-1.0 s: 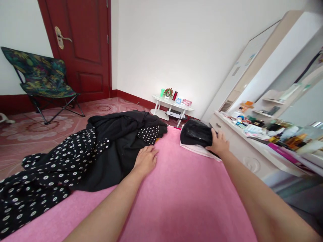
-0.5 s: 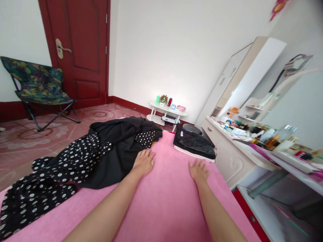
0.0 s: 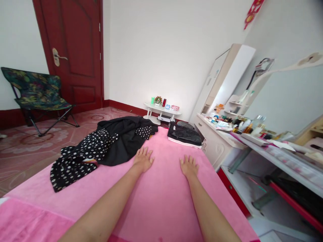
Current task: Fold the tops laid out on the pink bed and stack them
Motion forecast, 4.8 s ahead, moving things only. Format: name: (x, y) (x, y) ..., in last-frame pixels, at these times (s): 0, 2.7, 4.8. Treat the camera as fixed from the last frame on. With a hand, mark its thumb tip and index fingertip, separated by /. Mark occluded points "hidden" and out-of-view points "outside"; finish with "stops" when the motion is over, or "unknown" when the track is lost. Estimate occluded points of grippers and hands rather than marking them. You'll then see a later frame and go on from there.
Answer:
black top with polka-dot sleeves: (88, 151) (101, 146) (180, 164)
left hand: (154, 157)/(152, 151) (125, 116)/(122, 119) (147, 164)/(151, 157)

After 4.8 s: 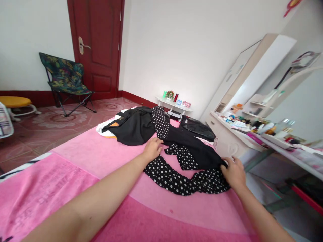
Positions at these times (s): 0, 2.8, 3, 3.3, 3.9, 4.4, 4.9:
black top with polka-dot sleeves: (192, 153) (183, 159) (182, 174) (183, 176) (197, 182) (181, 196) (166, 168)
left hand: (161, 148)/(164, 143) (130, 117)/(137, 117) (117, 131)/(126, 130) (151, 180)/(163, 162) (153, 164)/(159, 166) (130, 241)/(142, 217) unknown
right hand: (221, 165)/(220, 160) (237, 188)/(233, 184) (234, 192)/(234, 181) (219, 172)/(217, 163) (252, 174)/(253, 179) (224, 221)/(214, 202) (254, 176)/(252, 177)

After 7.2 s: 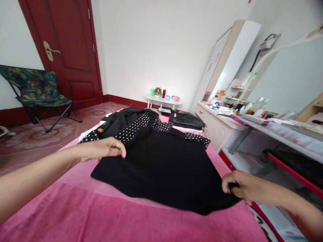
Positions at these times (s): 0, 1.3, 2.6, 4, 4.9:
left hand: (120, 163)/(122, 165) (138, 109)/(137, 101) (157, 137)/(160, 137) stops
right hand: (236, 188)/(226, 189) (172, 153)/(169, 152) (172, 151)/(167, 147) unknown

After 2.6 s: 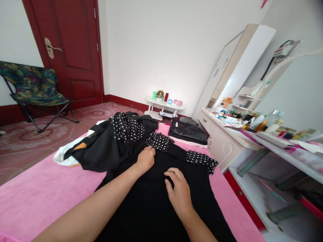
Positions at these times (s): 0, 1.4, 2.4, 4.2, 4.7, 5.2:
black top with polka-dot sleeves: (156, 188) hidden (163, 193) (156, 200) (156, 196) (156, 193)

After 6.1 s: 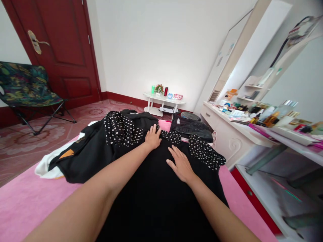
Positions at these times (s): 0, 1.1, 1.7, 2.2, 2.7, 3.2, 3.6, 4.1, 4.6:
black top with polka-dot sleeves: (159, 188) (165, 184) (168, 183) (158, 189) (158, 189) (158, 189) (152, 190) (151, 196) (159, 195)
left hand: (161, 140)/(161, 131) (166, 139)/(168, 140) (167, 141)/(166, 137) (161, 142)/(161, 135) (166, 149)/(162, 141) (143, 166)/(147, 161) (132, 130)/(131, 118) (110, 121)/(108, 118) (148, 141)/(149, 136)
right hand: (169, 160)/(168, 149) (174, 138)/(176, 134) (181, 139)/(182, 135) (171, 149)/(175, 140) (177, 150)/(182, 143) (176, 159)/(181, 152) stops

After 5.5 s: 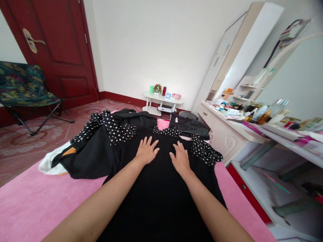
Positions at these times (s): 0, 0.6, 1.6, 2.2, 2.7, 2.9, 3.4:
black top with polka-dot sleeves: (161, 185) (159, 176) (160, 196) (160, 196) (157, 194) (157, 195) (155, 189)
right hand: (174, 151)/(175, 145) (167, 135)/(167, 134) (171, 146)/(176, 141) (174, 162)/(176, 153) (174, 162)/(176, 153) unknown

